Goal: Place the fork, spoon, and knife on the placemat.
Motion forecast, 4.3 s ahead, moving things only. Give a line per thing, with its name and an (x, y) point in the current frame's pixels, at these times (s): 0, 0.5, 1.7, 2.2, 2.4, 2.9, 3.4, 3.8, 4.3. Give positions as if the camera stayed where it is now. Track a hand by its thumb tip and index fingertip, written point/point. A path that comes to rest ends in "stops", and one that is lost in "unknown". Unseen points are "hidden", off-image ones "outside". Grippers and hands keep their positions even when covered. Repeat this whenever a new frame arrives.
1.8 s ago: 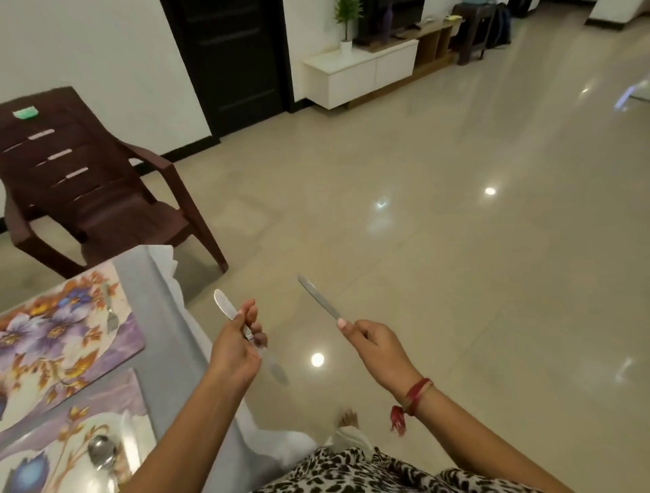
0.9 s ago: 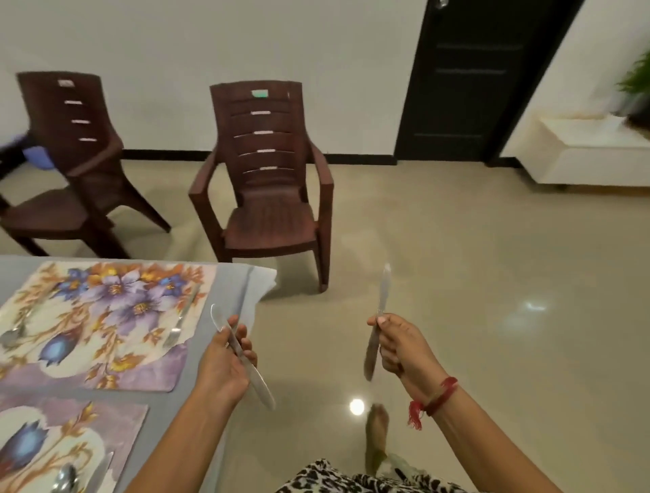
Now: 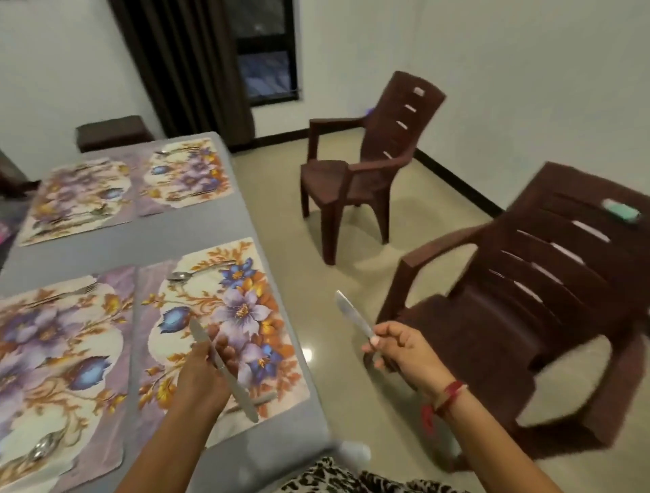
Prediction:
steel table knife: (362, 322) (244, 270) (200, 262) (190, 265) (190, 265) hidden hidden hidden hidden
steel table knife: (223, 369) (200, 380) (215, 293) (211, 196) (211, 163) (208, 117) (183, 121) (174, 134) (171, 141)
left hand: (212, 338)/(222, 330) (161, 367)/(168, 350) (184, 297)/(183, 284) (192, 194)/(193, 188) (199, 165)/(199, 158) (192, 120)/(188, 118) (178, 119)/(175, 113) (158, 136)/(156, 139) (158, 146)/(159, 153)
right hand: (372, 340)/(368, 337) (263, 269)/(250, 267) (198, 235)/(192, 237) (231, 198)/(235, 198) (233, 163)/(235, 162) (229, 116)/(220, 113) (196, 120)/(190, 122) (184, 133)/(183, 137) (179, 137)/(179, 140)

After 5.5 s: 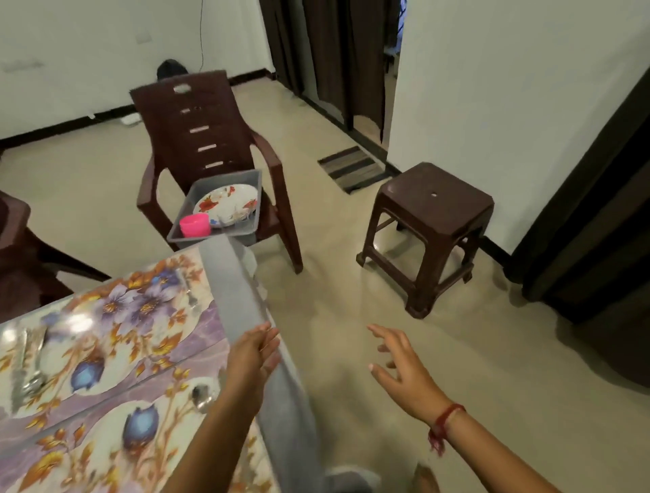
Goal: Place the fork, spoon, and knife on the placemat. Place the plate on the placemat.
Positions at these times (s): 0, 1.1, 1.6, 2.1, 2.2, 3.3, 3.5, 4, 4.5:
white plate with red roses: (225, 205) (225, 205) (225, 205) (225, 205) (225, 205) (228, 204) (233, 213) (237, 212) (220, 180)
left hand: (263, 329)/(272, 323) (250, 201)/(251, 202) (207, 178)/(206, 179) (181, 172)/(181, 175) (171, 170)/(172, 172) (190, 197)/(187, 202) (199, 209)/(194, 218) (199, 213)/(197, 220) (177, 180)/(177, 183)
right hand: (367, 362)/(365, 326) (309, 172)/(301, 162) (252, 139)/(243, 133) (216, 130)/(215, 120) (209, 127)/(210, 121) (241, 182)/(243, 178) (244, 191)/(248, 186) (248, 183)/(250, 183) (234, 150)/(234, 152)

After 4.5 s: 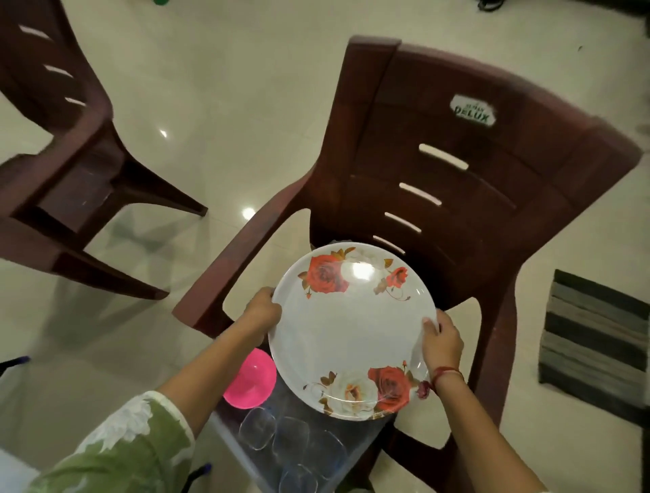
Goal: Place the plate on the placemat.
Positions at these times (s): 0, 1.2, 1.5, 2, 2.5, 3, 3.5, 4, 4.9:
white plate with red roses: (353, 330) outside outside outside outside outside outside outside outside
left hand: (274, 307)/(279, 293) outside unknown
right hand: (428, 320)/(426, 312) outside outside outside outside outside outside outside outside

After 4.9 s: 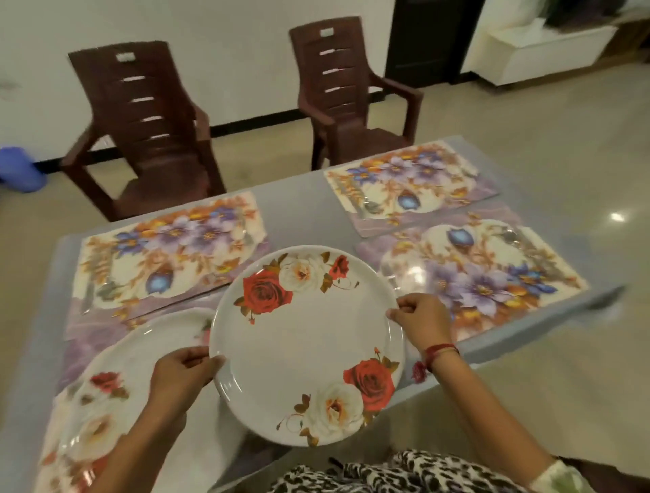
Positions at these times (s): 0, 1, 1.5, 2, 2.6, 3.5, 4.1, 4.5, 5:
white plate with red roses: (308, 345) (423, 313) (415, 307) (500, 234) (506, 199) (425, 144) (389, 209) (391, 237) (404, 252)
left hand: (222, 362)/(219, 354) (412, 295)/(406, 290) (415, 283)/(407, 278) (541, 200)/(543, 195) (550, 149)/(550, 147) (469, 100)/(467, 102) (460, 152)/(461, 158) (467, 167)/(471, 167) (456, 166)/(462, 171)
right hand: (389, 314)/(399, 320) (523, 257)/(533, 260) (524, 238)/(527, 239) (641, 169)/(644, 167) (618, 129)/(619, 128) (466, 67)/(466, 67) (384, 118)/(385, 116) (373, 151)/(371, 151) (364, 168)/(364, 157)

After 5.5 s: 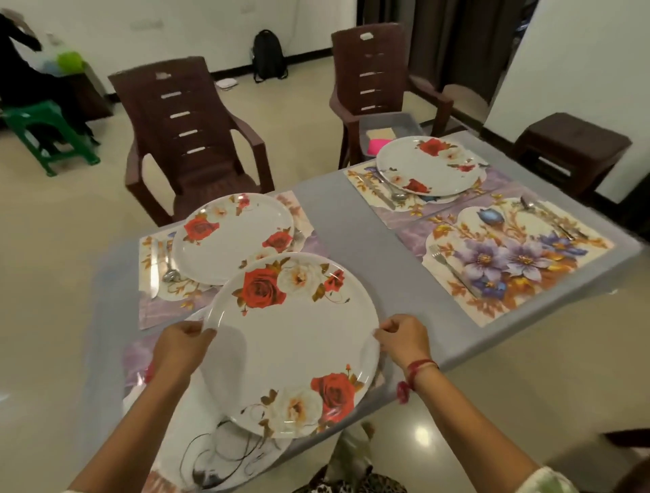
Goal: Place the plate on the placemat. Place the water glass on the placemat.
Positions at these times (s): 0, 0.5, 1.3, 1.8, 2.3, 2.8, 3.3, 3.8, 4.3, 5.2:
white plate with red roses: (290, 345) (460, 271) (499, 250) (498, 240) stops
clear water glass: hidden hidden hidden hidden hidden hidden (420, 150) (420, 150) (421, 150) (429, 107)
clear water glass: hidden hidden hidden hidden hidden hidden (414, 146) (414, 146) (416, 147) (419, 90)
left hand: (213, 330)/(212, 335) (405, 243)/(408, 241) (465, 233)/(453, 243) (581, 180)/(564, 181) (597, 129)/(579, 134) (540, 105)/(531, 107) (478, 94)/(471, 98) (436, 121)/(424, 126) (433, 131)/(416, 137) (443, 88)/(432, 84)
right hand: (377, 334)/(381, 340) (542, 277)/(551, 278) (574, 226)/(594, 229) outside outside (571, 95)/(571, 95) (488, 78)/(487, 79) (442, 100)/(437, 100) (424, 132)/(408, 134) (433, 80)/(422, 72)

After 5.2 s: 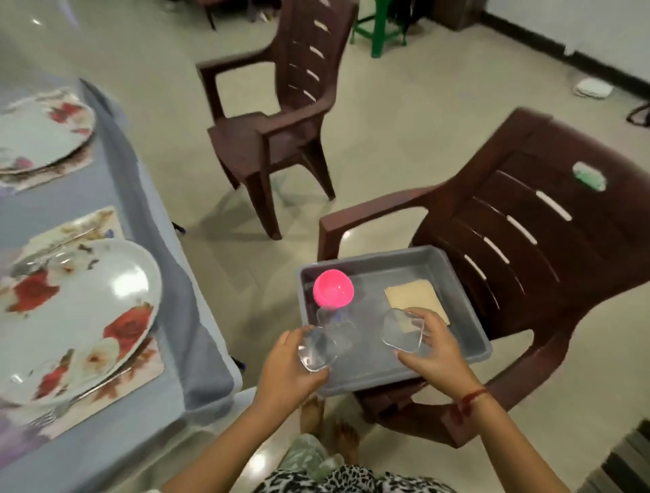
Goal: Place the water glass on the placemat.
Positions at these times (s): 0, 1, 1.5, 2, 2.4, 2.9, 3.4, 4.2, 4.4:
clear water glass: (318, 349) outside outside outside outside outside outside outside outside
clear water glass: (402, 331) (127, 271) (41, 230) (35, 165) (5, 140) outside outside outside outside
left hand: (331, 369)/(321, 331) outside outside outside outside outside outside outside outside
right hand: (395, 353)/(403, 313) (83, 303)/(101, 252) outside/(4, 209) (13, 162)/outside outside outside outside outside outside

